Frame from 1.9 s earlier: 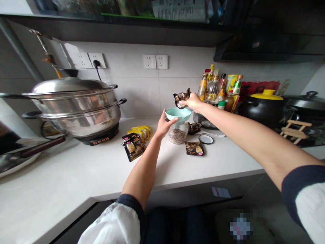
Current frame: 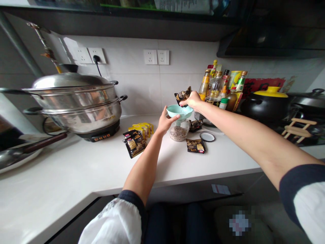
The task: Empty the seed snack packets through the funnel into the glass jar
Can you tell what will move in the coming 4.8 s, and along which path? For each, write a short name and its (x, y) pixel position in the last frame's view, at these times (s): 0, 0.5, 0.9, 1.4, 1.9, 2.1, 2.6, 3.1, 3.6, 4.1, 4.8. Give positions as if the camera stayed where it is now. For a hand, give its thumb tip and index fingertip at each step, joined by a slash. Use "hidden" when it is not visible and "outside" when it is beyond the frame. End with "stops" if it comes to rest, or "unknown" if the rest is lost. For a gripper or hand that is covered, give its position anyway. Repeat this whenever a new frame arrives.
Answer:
black and gold snack packet: (183, 96) (183, 94) (185, 90) (181, 100) (184, 94) (185, 93) (185, 98) stops
right hand: (178, 104)/(183, 100) (181, 94)/(182, 94) (181, 90)/(186, 88) (181, 95)/(186, 94) (182, 95)/(186, 94) (183, 95)/(186, 95) (183, 97)/(187, 97) (184, 95)/(188, 94) (183, 97)/(186, 97) (183, 96)/(187, 95) (183, 95)/(187, 94)

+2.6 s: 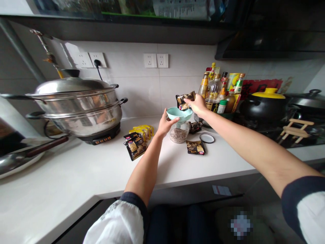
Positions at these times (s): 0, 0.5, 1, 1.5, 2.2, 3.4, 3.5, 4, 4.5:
left hand: (179, 118)/(165, 108) (178, 118)/(165, 107) (178, 118)/(164, 108) (178, 118)/(164, 108) (178, 118)/(167, 107) (178, 118)/(174, 111) stops

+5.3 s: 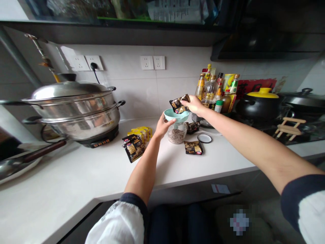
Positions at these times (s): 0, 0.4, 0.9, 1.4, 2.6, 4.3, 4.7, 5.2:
black and gold snack packet: (180, 104) (181, 103) (184, 98) (182, 103) (179, 98) stops
left hand: (176, 120)/(172, 112) (176, 120)/(172, 112) (176, 120)/(172, 112) (173, 120)/(167, 110) (178, 104)/(173, 105) (175, 106)/(173, 106) (175, 104)/(171, 106) (175, 105)/(169, 108)

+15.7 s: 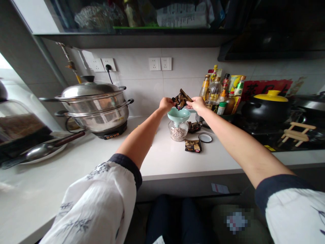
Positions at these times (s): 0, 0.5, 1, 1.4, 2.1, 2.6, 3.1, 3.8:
left hand: (176, 104)/(174, 106) (175, 104)/(174, 106) (175, 105)/(173, 106) (175, 105)/(173, 106) (176, 105)/(174, 106) (177, 112)/(174, 107) (180, 119)/(175, 115) (179, 120)/(172, 119)

